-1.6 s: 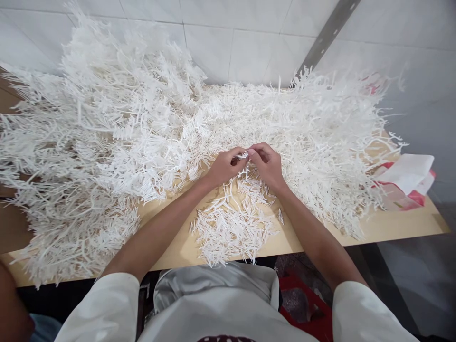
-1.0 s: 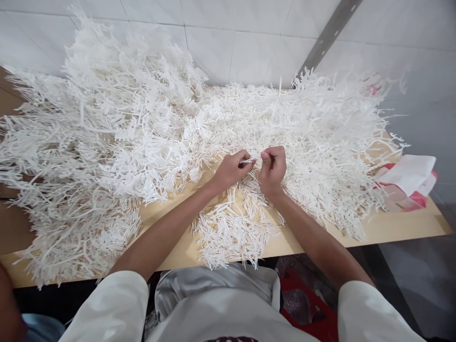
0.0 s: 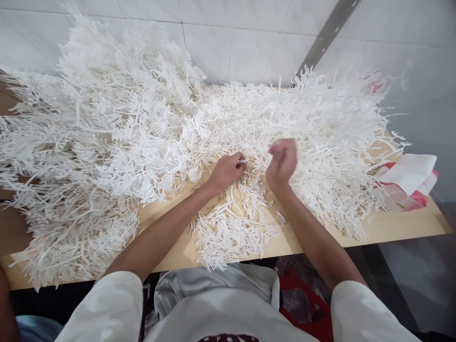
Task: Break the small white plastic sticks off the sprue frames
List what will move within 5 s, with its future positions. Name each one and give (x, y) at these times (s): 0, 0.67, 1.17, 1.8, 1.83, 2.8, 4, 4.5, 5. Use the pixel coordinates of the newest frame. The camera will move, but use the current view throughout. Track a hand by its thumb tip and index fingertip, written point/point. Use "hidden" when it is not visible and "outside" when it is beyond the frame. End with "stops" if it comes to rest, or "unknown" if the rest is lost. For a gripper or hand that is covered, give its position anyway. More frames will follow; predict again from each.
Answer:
white plastic sprue frame: (241, 171) (161, 103) (135, 84) (162, 88) (161, 89) (247, 153) stops
pile of small white plastic sticks: (232, 231) (220, 237) (248, 168) hidden hidden hidden hidden hidden hidden
left hand: (244, 161)/(242, 164) (151, 85)/(144, 85) (95, 65)/(111, 77) (135, 69)/(135, 83) (137, 71)/(135, 83) (250, 167)/(261, 166) (247, 155)/(240, 146) (247, 157)/(242, 158) (243, 158)/(241, 162)
right hand: (277, 147)/(267, 150) (223, 246)/(208, 239) (244, 159)/(236, 146) (233, 219)/(218, 211) (237, 209)/(222, 202) unknown

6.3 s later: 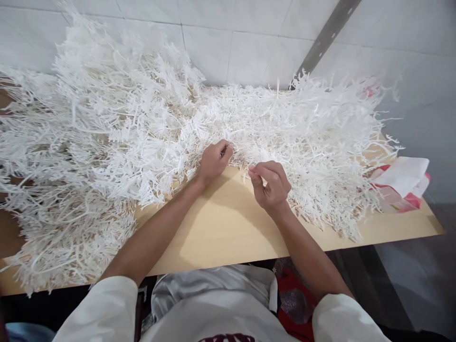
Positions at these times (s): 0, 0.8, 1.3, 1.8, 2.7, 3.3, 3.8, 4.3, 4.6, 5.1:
white plastic sprue frame: (232, 154) (250, 157) (259, 155) (245, 168) (232, 160) (261, 141) hidden hidden hidden hidden
white plastic sprue frame with sticks: hidden hidden hidden hidden hidden hidden hidden (182, 140) (214, 160) (233, 153)
left hand: (231, 146)/(230, 154) (243, 143)/(244, 131) (253, 158)/(246, 159) (232, 127)/(235, 140) (227, 116)/(234, 129) (204, 105)/(222, 118) (186, 133)/(181, 105) (174, 108)/(182, 104) (212, 97)/(219, 96) (215, 137)/(218, 129)
right hand: (252, 173)/(249, 168) (245, 162)/(246, 145) (301, 139)/(283, 143) (241, 172)/(243, 150) (271, 155)/(267, 150) (264, 154)/(260, 150) unknown

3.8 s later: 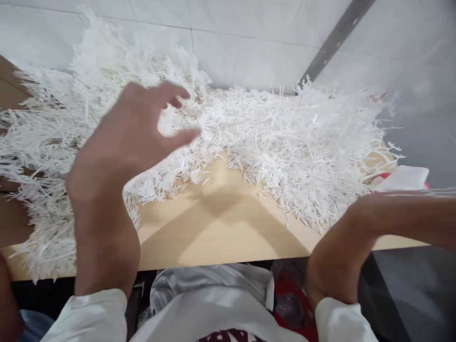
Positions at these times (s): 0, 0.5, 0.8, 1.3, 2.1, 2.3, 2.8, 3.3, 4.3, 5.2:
white plastic sprue frame with sticks: hidden (187, 140) (217, 160) (236, 154) (216, 155) (212, 155) (217, 164) (231, 159) stops
left hand: (192, 134)/(189, 106) (182, 109)/(189, 106) (219, 100)/(226, 100) (219, 138)/(222, 130) unknown

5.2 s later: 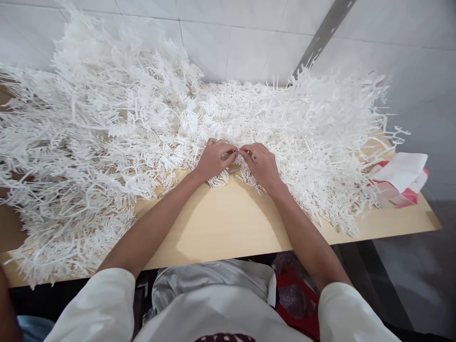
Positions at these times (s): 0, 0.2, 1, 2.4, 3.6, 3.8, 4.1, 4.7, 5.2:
left hand: (236, 153)/(236, 155) (237, 154)/(236, 156) (234, 145)/(232, 148) (234, 148)/(235, 151) (232, 154)/(230, 158) (228, 147)/(228, 152) (234, 149)/(235, 149) (233, 151)/(235, 151) (234, 153)/(233, 155)
right hand: (240, 153)/(239, 153) (237, 156)/(242, 157) (245, 152)/(253, 163) (248, 149)/(254, 160) (238, 168)/(240, 172) (228, 177)/(232, 182) (247, 150)/(253, 156) (235, 155)/(238, 157) (239, 156)/(239, 160)

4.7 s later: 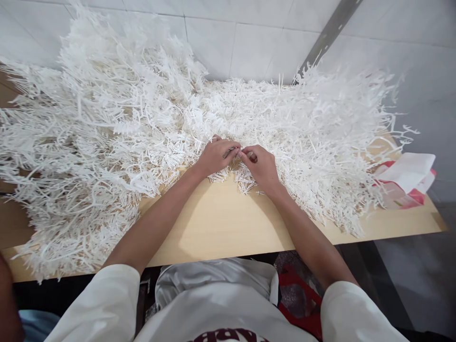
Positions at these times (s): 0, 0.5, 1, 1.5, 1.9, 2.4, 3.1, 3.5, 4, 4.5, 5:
left hand: (237, 150)/(239, 149) (238, 152)/(237, 153) (237, 151)/(239, 152) (238, 154)/(236, 156) (235, 147)/(234, 150) (238, 150)/(239, 150) (234, 142)/(234, 146) (232, 147)/(238, 148) (232, 141)/(233, 146) (237, 146)/(235, 149) (234, 152)/(237, 156)
right hand: (240, 153)/(242, 155) (243, 155)/(243, 158) (243, 156)/(246, 162) (244, 157)/(249, 166) (238, 166)/(246, 177) (243, 154)/(244, 160) (251, 147)/(255, 155) (241, 154)/(241, 155) (235, 173)/(235, 174) (238, 154)/(237, 150) (245, 148)/(247, 154)

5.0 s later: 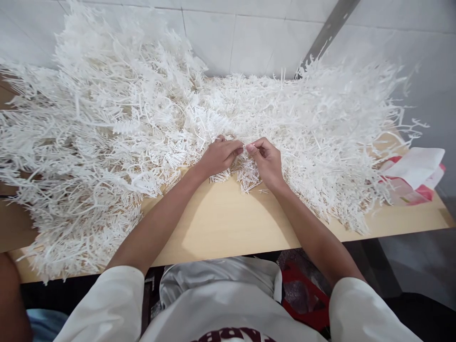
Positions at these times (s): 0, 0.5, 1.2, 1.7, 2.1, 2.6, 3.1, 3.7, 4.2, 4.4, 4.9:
left hand: (236, 151)/(239, 154) (242, 154)/(236, 160) (239, 142)/(237, 142) (240, 145)/(241, 146) (237, 143)/(235, 149) (237, 140)/(237, 142) (234, 151)/(241, 150) (238, 140)/(237, 145) (240, 145)/(237, 149) (238, 140)/(237, 146) (238, 142)/(237, 147)
right hand: (247, 146)/(249, 151) (246, 150)/(249, 156) (256, 143)/(258, 144) (242, 151)/(244, 154) (237, 168)/(240, 172) (253, 143)/(255, 142) (246, 158)/(248, 163) (240, 158)/(248, 164) (242, 161)/(246, 168) (233, 174)/(238, 183) (239, 156)/(242, 159)

